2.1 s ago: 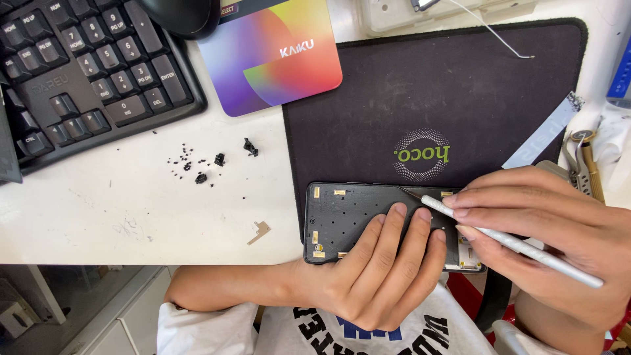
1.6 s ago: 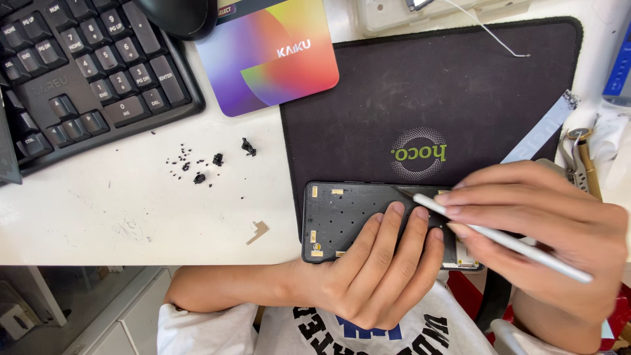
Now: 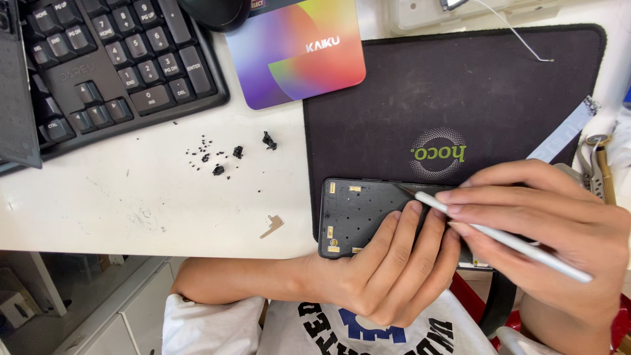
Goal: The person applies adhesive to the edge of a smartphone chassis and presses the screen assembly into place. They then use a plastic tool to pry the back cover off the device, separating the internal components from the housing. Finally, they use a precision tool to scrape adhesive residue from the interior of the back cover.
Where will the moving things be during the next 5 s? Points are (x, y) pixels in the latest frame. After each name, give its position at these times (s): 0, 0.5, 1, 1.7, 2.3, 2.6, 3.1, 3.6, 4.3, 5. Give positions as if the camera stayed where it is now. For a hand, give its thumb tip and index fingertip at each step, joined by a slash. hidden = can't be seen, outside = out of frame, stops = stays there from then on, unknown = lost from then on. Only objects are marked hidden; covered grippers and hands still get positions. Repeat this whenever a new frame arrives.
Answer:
silver precision craft knife: (495, 234) (479, 234) (473, 230) (471, 228) (491, 227) (467, 224) (460, 228) (450, 227) (509, 231) (498, 227)
left hand: (427, 252)/(435, 223) (429, 251)/(430, 226) (431, 250)/(430, 224) (428, 252)/(429, 226) (439, 252)/(441, 221) (431, 250)/(432, 225) (426, 250)/(424, 224) (426, 250)/(421, 225) (428, 251)/(439, 220) (427, 249)/(444, 220)
right hand: (449, 219)/(453, 195) (435, 220)/(436, 196) (436, 221)/(434, 191) (432, 216)/(425, 186) (456, 215)/(458, 191) (430, 218)/(429, 188) (427, 217)/(421, 188) (421, 220)/(412, 190) (459, 214)/(463, 193) (451, 210)/(457, 190)

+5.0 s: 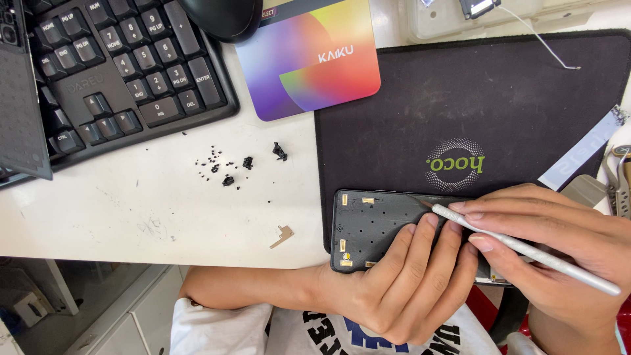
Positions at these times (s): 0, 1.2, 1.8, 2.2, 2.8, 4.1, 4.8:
silver precision craft knife: (518, 245) (513, 249) (506, 249) (508, 250) (497, 247) (504, 250) (513, 248)
right hand: (467, 224)/(475, 204) (466, 225)/(473, 210) (465, 228)/(471, 210) (464, 229)/(468, 210) (459, 230)/(464, 207) (460, 233)/(461, 206) (466, 226)/(471, 203)

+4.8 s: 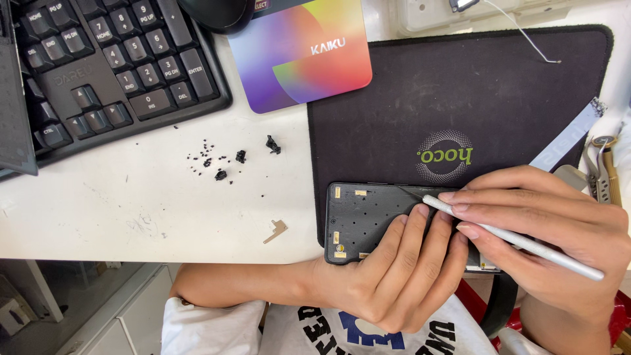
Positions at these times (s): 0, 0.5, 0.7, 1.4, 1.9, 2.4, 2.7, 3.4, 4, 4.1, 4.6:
silver precision craft knife: (502, 234) (489, 233) (458, 229) (451, 230) (512, 233) (506, 231) (506, 231) (505, 232) (489, 241) (505, 247) (488, 240)
left hand: (439, 254)/(448, 226) (438, 256)/(445, 227) (432, 255)/(430, 229) (430, 253)/(437, 230) (443, 254)/(448, 223) (441, 253)/(448, 222) (447, 254)/(454, 224) (440, 254)/(445, 226) stops
right hand: (457, 214)/(460, 192) (449, 221)/(450, 196) (426, 223)/(417, 197) (420, 222)/(409, 196) (468, 216)/(477, 197) (460, 213)/(471, 194) (461, 213)/(472, 195) (458, 211)/(467, 193) (453, 224)/(457, 201) (459, 225)/(464, 202) (453, 228)/(455, 203)

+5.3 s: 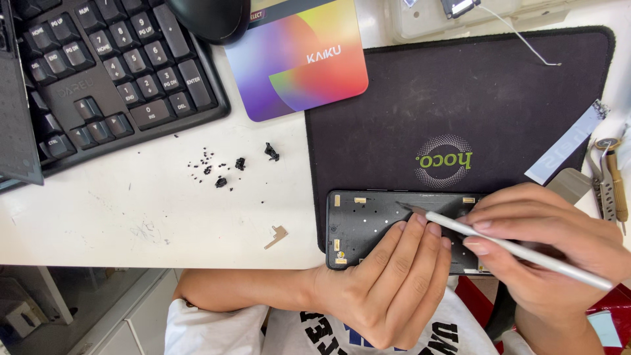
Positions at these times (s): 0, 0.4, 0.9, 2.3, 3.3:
silver precision craft knife: (506, 246) (499, 243) (480, 250) (487, 251) (495, 250)
right hand: (466, 226)/(489, 218) (453, 223)/(475, 212) (445, 230)/(466, 225) (445, 224)/(460, 220) (451, 221)/(465, 215)

